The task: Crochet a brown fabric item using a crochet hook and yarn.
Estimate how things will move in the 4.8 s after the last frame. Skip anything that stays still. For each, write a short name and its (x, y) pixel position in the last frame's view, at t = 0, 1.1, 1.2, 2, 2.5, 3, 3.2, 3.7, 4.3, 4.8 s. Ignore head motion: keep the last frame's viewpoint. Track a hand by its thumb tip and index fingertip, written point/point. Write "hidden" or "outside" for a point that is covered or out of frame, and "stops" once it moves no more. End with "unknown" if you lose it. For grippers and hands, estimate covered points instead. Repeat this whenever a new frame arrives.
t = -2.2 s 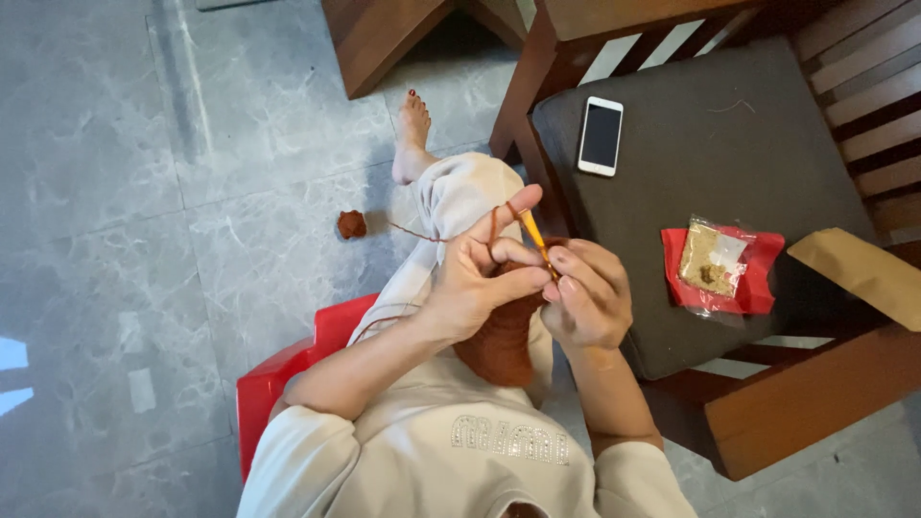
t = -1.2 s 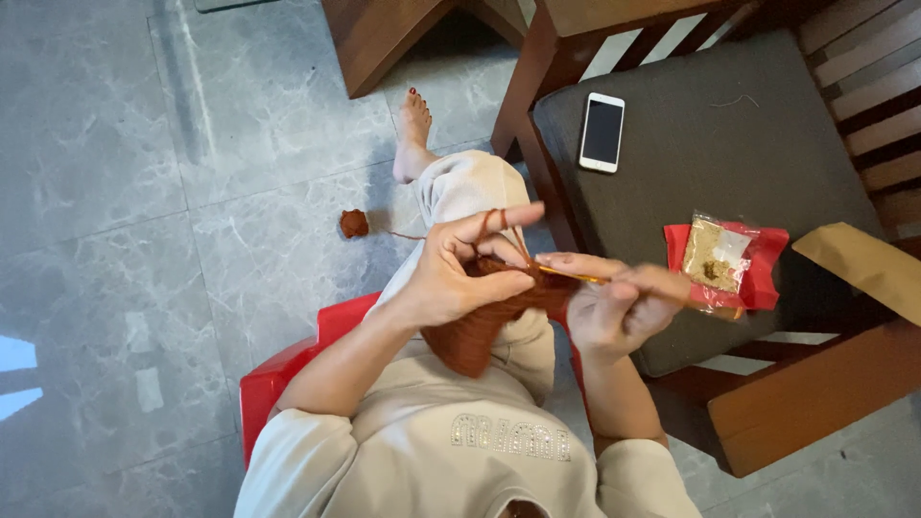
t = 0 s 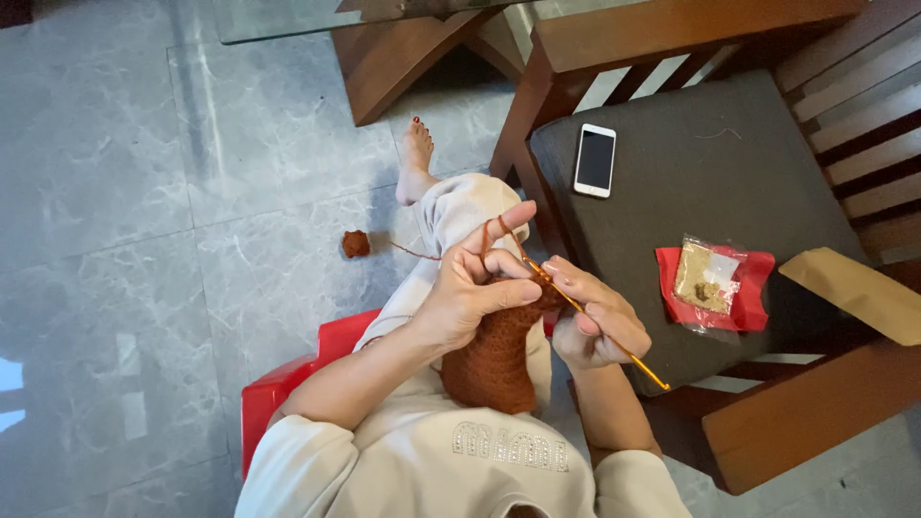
orange metal crochet hook: (596, 322) (577, 276) (584, 274) (626, 274) (613, 285) (610, 311) (601, 273) (585, 270) (609, 274) (614, 280)
brown crocheted fabric piece: (494, 353) (484, 328) (480, 323) (534, 349) (505, 340) (505, 357) (498, 348) (462, 342) (465, 336) (468, 337)
left hand: (536, 292)/(520, 209) (539, 294)/(533, 222) (535, 295)/(532, 226) (495, 243)/(468, 256) (540, 313)/(481, 180) (553, 299)/(548, 211) (546, 304)/(533, 196) (525, 301)/(514, 189) (520, 302)/(522, 215) (515, 294)/(529, 224)
right hand: (589, 340)/(591, 319) (584, 275)/(580, 273) (588, 274)/(585, 274) (619, 267)/(620, 280) (607, 265)/(606, 285) (601, 322)/(603, 304) (623, 267)/(609, 268) (583, 266)/(589, 268) (605, 275)/(601, 284) (607, 282)/(598, 292)

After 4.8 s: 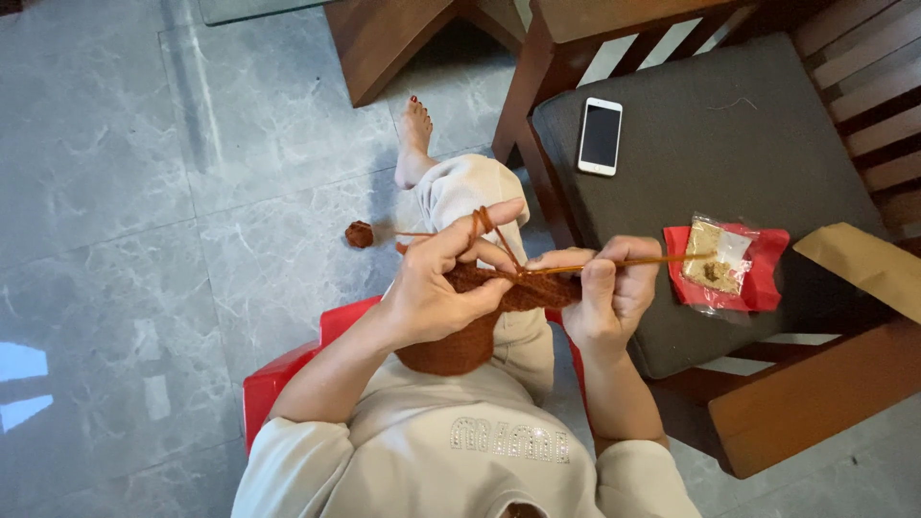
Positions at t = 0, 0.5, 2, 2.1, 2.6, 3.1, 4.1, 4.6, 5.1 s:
orange metal crochet hook: (616, 263) (601, 285) (623, 295) (618, 278) (548, 252) (557, 282) (580, 250) (598, 250) (643, 276)
brown crocheted fabric piece: (463, 325) (466, 325) (458, 332) (460, 332) (453, 301) (472, 322) (445, 332) (485, 330) (501, 330)
left hand: (512, 280)/(525, 205) (512, 282)/(528, 219) (520, 276)/(524, 184) (519, 275)/(526, 192) (496, 259)/(469, 156) (514, 272)/(496, 183) (503, 282)/(511, 223) (474, 242)/(464, 227) (482, 239)/(461, 251)
right hand: (608, 265)/(599, 275) (582, 279)/(582, 288) (611, 286)/(615, 286) (619, 273)/(617, 278) (530, 249)/(546, 252) (541, 291)/(551, 275) (576, 246)/(578, 243) (587, 243)/(597, 251) (639, 271)/(646, 272)

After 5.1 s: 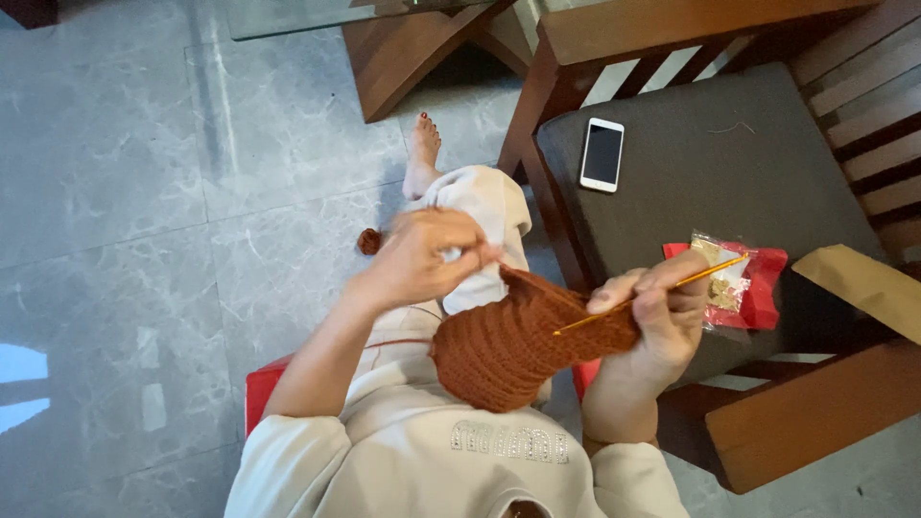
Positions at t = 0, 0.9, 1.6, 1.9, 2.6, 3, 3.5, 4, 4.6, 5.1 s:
orange metal crochet hook: (651, 294) (574, 290) (596, 290) (620, 293) (616, 282) (624, 283) (613, 268) (558, 269) (575, 254) (577, 307)
brown crocheted fabric piece: (511, 342) (467, 328) (456, 336) (450, 339) (431, 343) (432, 347) (437, 349) (482, 325) (498, 339) (500, 313)
left hand: (494, 253)/(473, 264) (545, 276)/(452, 143) (522, 303)/(482, 155) (518, 304)/(489, 154) (505, 322)/(543, 208) (520, 333)/(539, 209) (501, 317)/(555, 242) (532, 262)/(491, 166) (468, 269)/(441, 283) (522, 294)/(459, 159)
right hand: (646, 288)/(653, 289) (560, 281)/(571, 280) (596, 300)/(585, 290) (623, 301)/(609, 291) (614, 292)/(601, 289) (612, 293)/(606, 289) (611, 277)/(603, 275) (549, 265)/(556, 267) (569, 248)/(577, 256) (554, 289)/(551, 290)

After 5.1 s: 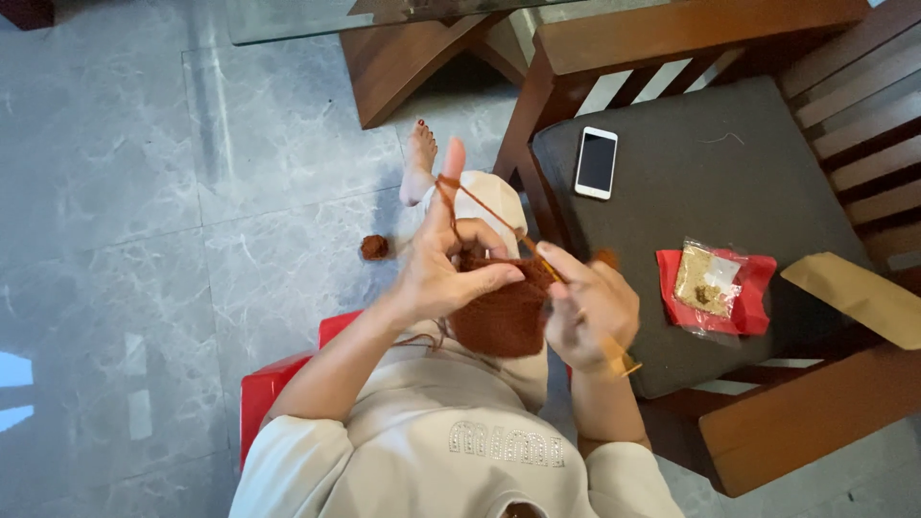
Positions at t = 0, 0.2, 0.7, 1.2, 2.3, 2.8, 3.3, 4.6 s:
orange metal crochet hook: (578, 305) (573, 297) (594, 248) (605, 264) (545, 304) (607, 316) (602, 263) (614, 281)
brown crocheted fabric piece: (502, 311) (498, 327) (465, 338) (445, 332) (484, 330) (461, 340) (475, 325) (476, 323)
left hand: (524, 293)/(462, 160) (537, 292)/(484, 165) (527, 288)/(500, 156) (506, 288)/(491, 166) (519, 259)/(471, 172) (507, 277)/(505, 186) (522, 273)/(512, 199) (517, 274)/(502, 177)
right hand: (556, 287)/(552, 289) (564, 306)/(574, 308) (610, 241)/(603, 242) (615, 256)/(610, 266) (528, 304)/(541, 307) (606, 323)/(609, 310) (619, 258)/(615, 259) (608, 284)/(608, 284)

